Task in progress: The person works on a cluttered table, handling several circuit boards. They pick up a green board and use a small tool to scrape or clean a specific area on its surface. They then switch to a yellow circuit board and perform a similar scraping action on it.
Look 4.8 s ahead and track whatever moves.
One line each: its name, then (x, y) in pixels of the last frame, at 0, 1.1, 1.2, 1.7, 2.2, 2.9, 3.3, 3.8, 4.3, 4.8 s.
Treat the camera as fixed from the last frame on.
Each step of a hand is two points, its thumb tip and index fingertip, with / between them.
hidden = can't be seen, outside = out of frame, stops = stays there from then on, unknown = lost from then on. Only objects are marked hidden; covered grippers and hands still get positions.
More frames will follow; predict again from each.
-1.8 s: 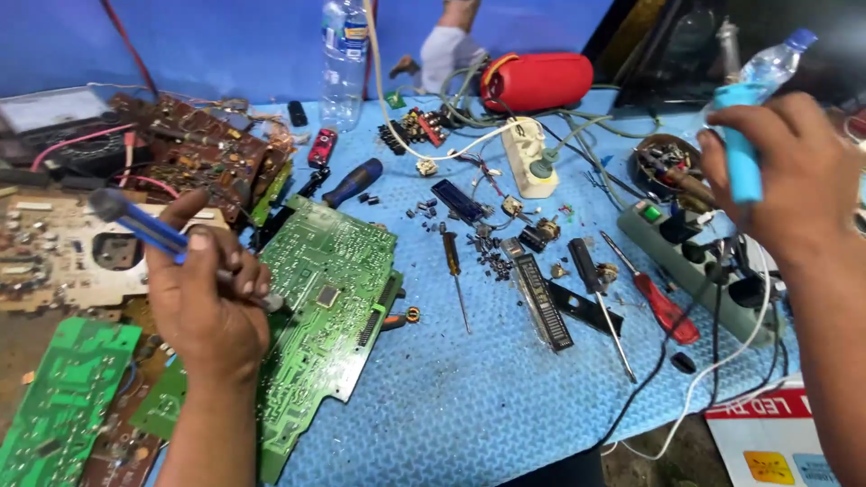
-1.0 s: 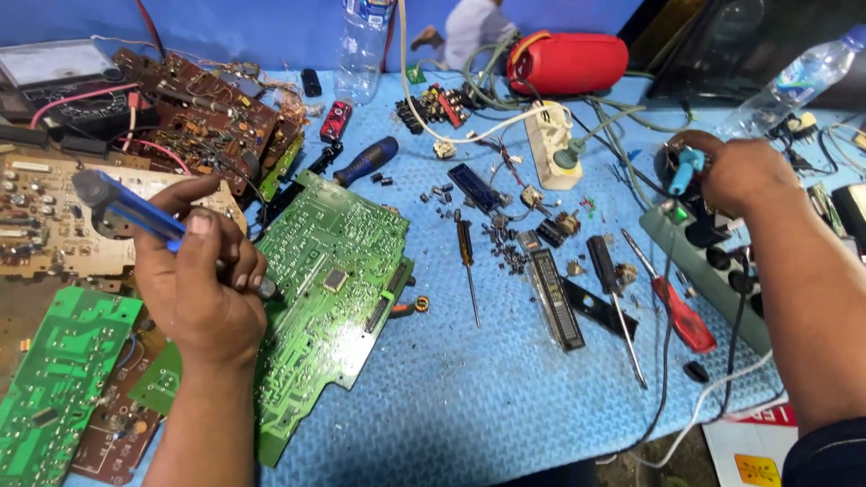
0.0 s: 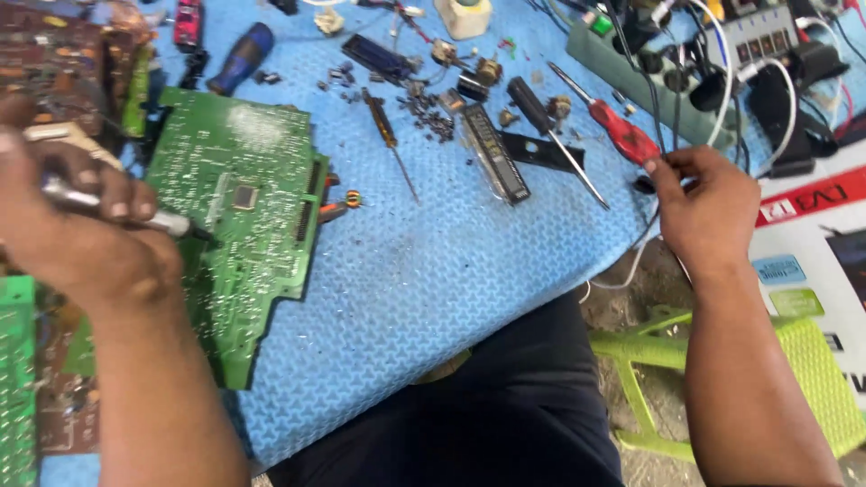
blue and silver desoldering pump: (65, 193) (24, 134) (14, 135) (14, 132) (35, 134) (316, 107) (372, 134) (372, 108) stops
large green and yellow circuit board: (227, 223) (227, 223) (227, 223) (227, 223) (227, 223) (206, 215) (213, 223) (114, 144) (191, 109) (255, 193)
small screwdriver with black and amber handle: (388, 133) (388, 133) (388, 133) (388, 133) (388, 133) (388, 133) (388, 133) (373, 99) (355, 59) (379, 146)
left hand: (2, 150)/(35, 108) (105, 142)/(77, 96) (98, 144)/(70, 96) (93, 149)/(72, 101) (110, 146)/(87, 103) (308, 252)/(237, 160) (256, 327)/(239, 262) (5, 233)/(19, 161) outside (128, 206)/(137, 177)
right hand: (651, 162)/(662, 166) outside outside outside (586, 6)/outside (390, 148)/(381, 117) (417, 176)/(379, 164) (380, 142)/(360, 130) (333, 6)/outside (293, 73)/(297, 66)

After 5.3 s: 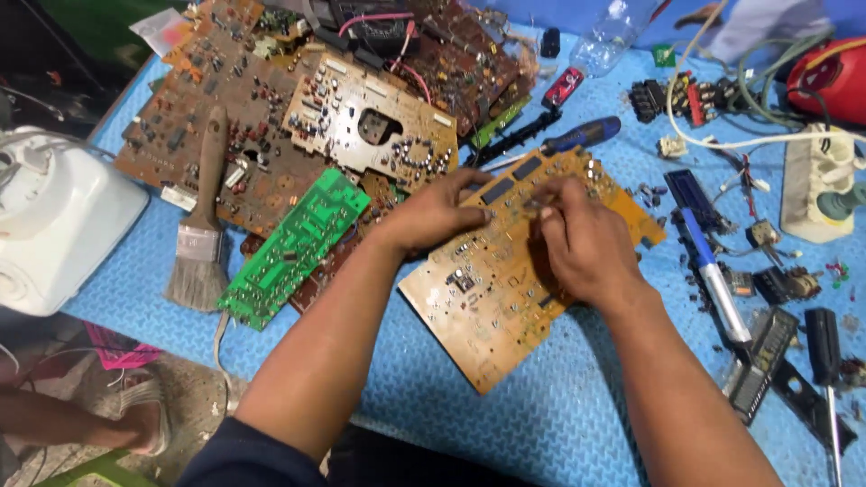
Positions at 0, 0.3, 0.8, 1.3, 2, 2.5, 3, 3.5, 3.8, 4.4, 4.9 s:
small screwdriver with black and amber handle: (636, 247) (627, 223) (629, 227) (620, 221) (609, 243) (617, 251) (609, 257) (620, 239) (606, 260) (601, 264) hidden
right hand: (547, 210)/(543, 190) (520, 216)/(515, 205) (528, 224)/(513, 214) (521, 223)/(505, 216) (520, 227)/(504, 216) (522, 231)/(506, 219) (516, 231)/(501, 221) (522, 228)/(507, 224) (515, 234)/(503, 222) (517, 232)/(501, 225) (533, 222)/(521, 208)

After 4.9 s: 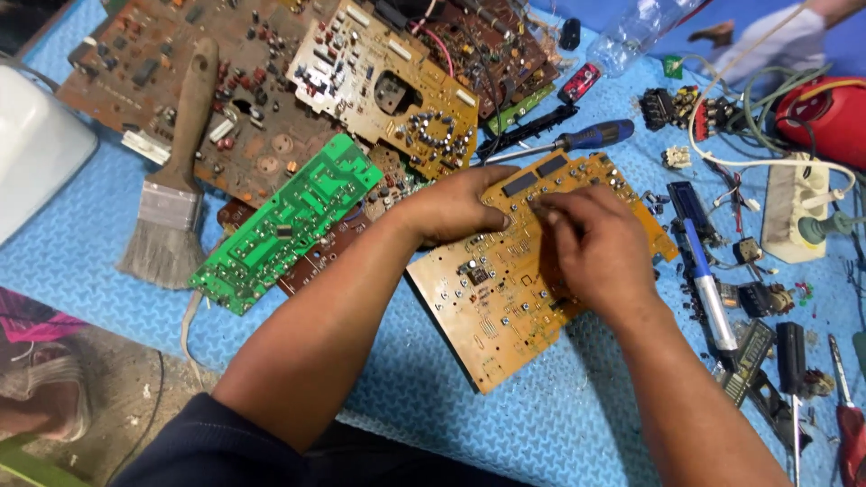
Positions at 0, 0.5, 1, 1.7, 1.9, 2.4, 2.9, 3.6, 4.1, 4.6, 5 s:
large green and yellow circuit board: (528, 262) (531, 263) (550, 235) (523, 240) (513, 238) (533, 241) (524, 241) stops
small screwdriver with black and amber handle: hidden hidden hidden (653, 318) (608, 284) (576, 282) (606, 316) (607, 315) hidden hidden hidden
left hand: (504, 217)/(512, 167) (502, 217)/(518, 172) (530, 185)/(542, 135) (523, 320)/(579, 273) (551, 348)/(541, 264) (525, 315)/(564, 237) (527, 309)/(577, 217) stops
right hand: (552, 215)/(541, 198) (544, 225)/(535, 208) (653, 194)/(635, 160) (668, 330)/(646, 320) (618, 292)/(605, 276) (583, 292)/(573, 276) (579, 296)/(569, 273) (576, 298)/(565, 280) (578, 294)/(566, 275) stops

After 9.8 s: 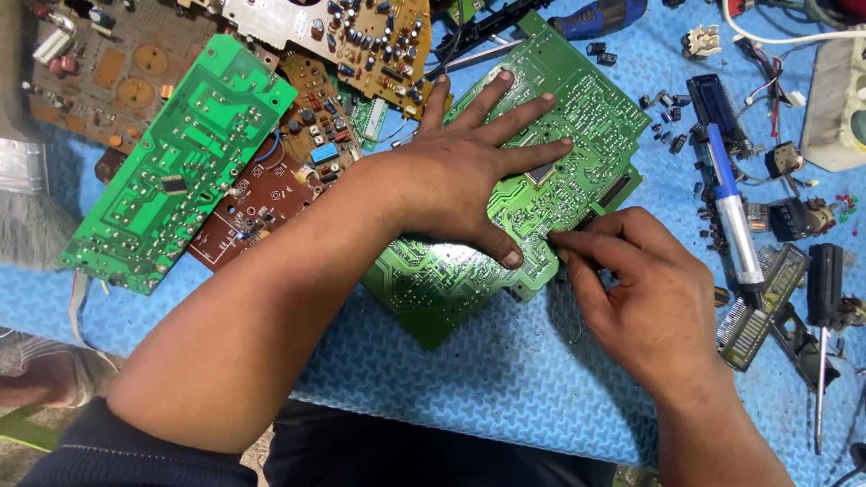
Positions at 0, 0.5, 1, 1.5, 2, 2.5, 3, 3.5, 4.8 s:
large green and yellow circuit board: (501, 181) (502, 181) (504, 181) (507, 185) (506, 184) (507, 188) (507, 187) (508, 189) (510, 197)
small screwdriver with black and amber handle: hidden hidden hidden (617, 271) (723, 301) (712, 318) (710, 317) (711, 328) (712, 343)

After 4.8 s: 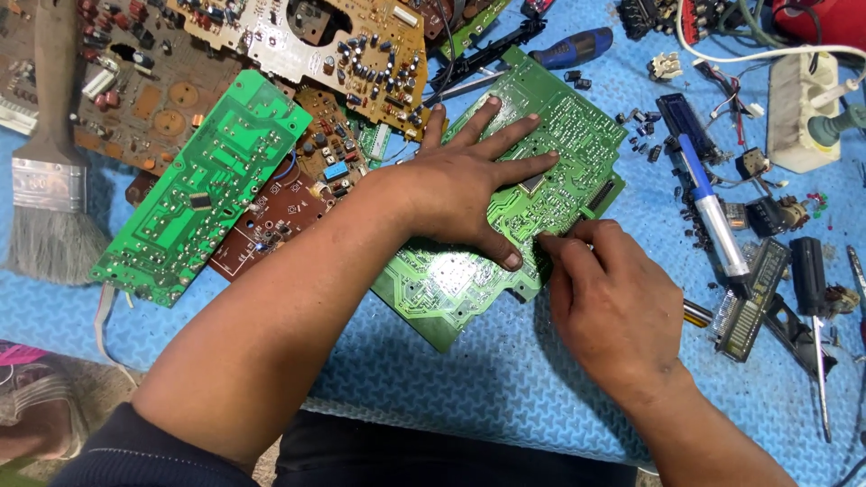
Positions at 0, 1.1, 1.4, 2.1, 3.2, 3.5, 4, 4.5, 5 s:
small screwdriver with black and amber handle: (694, 313) (719, 251) (719, 251) (710, 273) (715, 267) (716, 272) (715, 280) (703, 296) (689, 317)
left hand: (515, 271)/(557, 156) (520, 272)/(560, 156) (518, 273)/(558, 157) (518, 271)/(557, 156) (540, 270)/(542, 147) stops
right hand: (558, 255)/(549, 239) (568, 243)/(548, 232) (571, 244)/(546, 232) (571, 240)/(550, 227) (562, 245)/(550, 230) stops

